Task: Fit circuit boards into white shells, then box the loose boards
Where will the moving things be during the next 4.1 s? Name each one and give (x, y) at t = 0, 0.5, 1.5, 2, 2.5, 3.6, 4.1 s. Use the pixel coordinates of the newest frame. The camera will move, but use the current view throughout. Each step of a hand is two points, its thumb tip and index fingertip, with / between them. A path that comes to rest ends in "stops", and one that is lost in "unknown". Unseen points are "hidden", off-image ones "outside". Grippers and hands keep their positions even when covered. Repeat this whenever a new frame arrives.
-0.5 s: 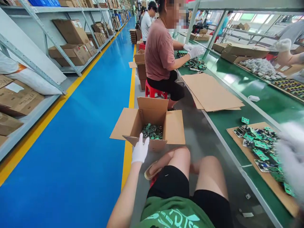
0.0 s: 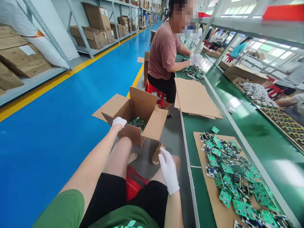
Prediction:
open cardboard box: (133, 116) (135, 117) (136, 122) (134, 125) (137, 134) stops
right hand: (162, 154)/(161, 148) (141, 143)/(149, 134) (129, 155)/(130, 145) (131, 128)/(131, 132) (143, 121)/(145, 122) (132, 122)/(133, 120) (139, 123)/(142, 122)

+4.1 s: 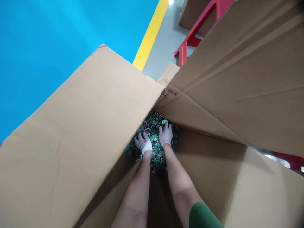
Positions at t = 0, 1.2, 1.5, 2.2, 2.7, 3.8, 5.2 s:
handful of green circuit boards: hidden (136, 150) (152, 167) hidden hidden hidden hidden
right hand: (161, 127)/(166, 124) (140, 140)/(142, 138) (165, 155)/(161, 149) unknown

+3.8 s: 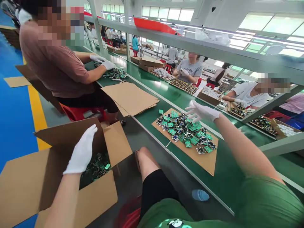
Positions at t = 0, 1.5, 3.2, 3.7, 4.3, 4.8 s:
handful of green circuit boards: hidden hidden (91, 171) (89, 126) (187, 117) hidden
left hand: (91, 132)/(97, 125) (102, 174)/(102, 180) (87, 170)/(94, 168) unknown
right hand: (193, 101)/(185, 112) (97, 170)/(98, 165) (88, 172)/(94, 170) (78, 137)/(88, 133) (189, 118)/(189, 116) (195, 125)/(192, 117)

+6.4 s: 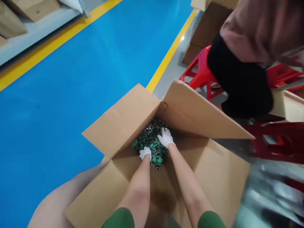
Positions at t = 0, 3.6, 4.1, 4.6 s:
handful of green circuit boards: hidden (143, 147) (166, 189) hidden
right hand: (158, 136)/(161, 129) (142, 143)/(144, 145) (171, 183)/(170, 178) unknown

